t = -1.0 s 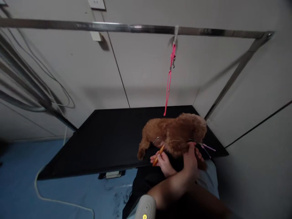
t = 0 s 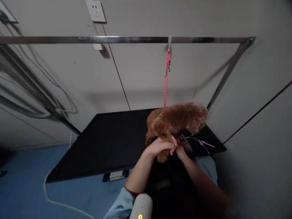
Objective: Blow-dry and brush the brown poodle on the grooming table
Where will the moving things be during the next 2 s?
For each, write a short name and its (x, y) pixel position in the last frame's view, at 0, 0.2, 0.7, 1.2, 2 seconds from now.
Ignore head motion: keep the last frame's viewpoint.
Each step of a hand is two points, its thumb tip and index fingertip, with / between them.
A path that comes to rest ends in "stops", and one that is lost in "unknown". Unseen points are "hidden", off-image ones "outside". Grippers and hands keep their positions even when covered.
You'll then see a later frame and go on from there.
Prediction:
brown poodle: (172, 120) (172, 118) (170, 112) (172, 96) (161, 96)
slicker brush with orange handle: (182, 144) (178, 137) (151, 158) (158, 142) (164, 125)
left hand: (175, 147)/(176, 146) (164, 143)/(165, 142) (156, 112)/(154, 112) (147, 92)/(142, 97) (119, 92)/(117, 101)
right hand: (172, 139)/(169, 146) (172, 133)/(170, 143) (150, 161)/(151, 165) unknown

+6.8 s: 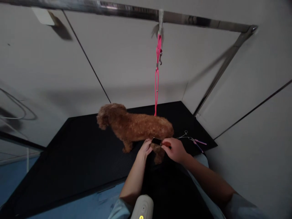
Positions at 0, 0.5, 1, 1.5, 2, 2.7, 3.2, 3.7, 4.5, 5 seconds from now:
brown poodle: (136, 127) (134, 127) (134, 128) (134, 128) (133, 128) (129, 128) (128, 128) (127, 129) (129, 128) (132, 129)
slicker brush with orange handle: (161, 143) (167, 138) (156, 151) (158, 138) (159, 145) (167, 132) (161, 131) (161, 132) (152, 143) (153, 158)
left hand: (155, 141)/(153, 141) (152, 141)/(152, 138) (148, 140)/(149, 140) (149, 139)/(151, 137) (152, 140)/(151, 140) (158, 146)/(157, 142) (158, 147)/(156, 142) (153, 146)/(153, 144) (137, 139)/(142, 140) (140, 138)/(143, 139)
right hand: (163, 147)/(162, 146) (167, 147)/(165, 146) (159, 151)/(158, 152) (161, 142)/(159, 141) (164, 146)/(162, 146) (166, 141)/(164, 139) (161, 136)/(160, 135) (166, 129)/(167, 129) (150, 161)/(145, 158) (150, 167)/(145, 165)

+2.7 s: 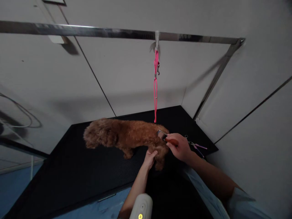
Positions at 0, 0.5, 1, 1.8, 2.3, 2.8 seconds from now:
slicker brush with orange handle: (166, 138) (160, 137) (160, 138) (152, 149) (154, 164) (153, 149)
left hand: (158, 151)/(157, 147) (159, 152)/(156, 148) (153, 151)/(153, 150) (138, 145)/(143, 146) (140, 144)/(144, 144) (142, 143)/(145, 142)
right hand: (165, 146)/(163, 145) (160, 141)/(159, 141) (165, 135)/(166, 135) (151, 167)/(145, 164) (150, 173)/(146, 171) (148, 165)/(144, 162)

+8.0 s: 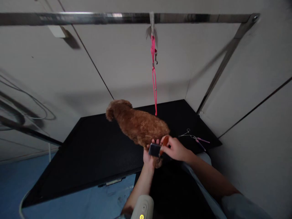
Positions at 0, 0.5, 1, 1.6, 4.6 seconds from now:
brown poodle: (138, 125) (140, 124) (142, 124) (142, 128) (155, 117)
slicker brush with orange handle: (160, 148) (162, 159) (164, 164) (171, 131) (179, 155)
left hand: (149, 142)/(151, 142) (149, 144)/(148, 145) (150, 142)/(151, 143) (150, 147)/(151, 153) (179, 130)/(185, 131)
right hand: (163, 148)/(162, 144) (168, 156)/(168, 151) (170, 154)/(170, 149) (171, 133)/(171, 130) (178, 163)/(174, 155)

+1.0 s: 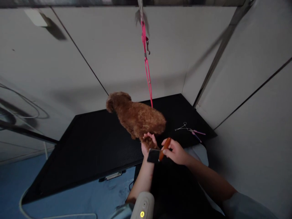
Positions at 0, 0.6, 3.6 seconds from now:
brown poodle: (137, 119) (137, 122) (150, 112)
slicker brush with orange handle: (159, 155) (166, 123) (175, 147)
left hand: (146, 136)/(146, 136) (146, 141)/(148, 146) (174, 123)/(180, 124)
right hand: (165, 145)/(165, 140) (165, 125)/(166, 122) (174, 154)/(170, 147)

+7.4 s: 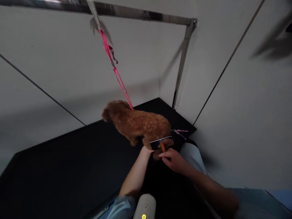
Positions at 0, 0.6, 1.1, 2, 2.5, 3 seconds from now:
brown poodle: (139, 124) (138, 125) (137, 133) (133, 135) (135, 136) (137, 132)
slicker brush with orange handle: (162, 145) (153, 147) (153, 164) (147, 166) (148, 167) (155, 176)
left hand: (156, 136)/(161, 136) (149, 139)/(149, 137) (138, 144)/(138, 142) (129, 141)/(130, 142) (132, 143)/(131, 144) (133, 151)/(125, 135)
right hand: (164, 165)/(158, 164) (154, 165)/(149, 163) (154, 175)/(150, 176) (148, 192)/(145, 191) (151, 182)/(148, 182) (157, 185)/(153, 183)

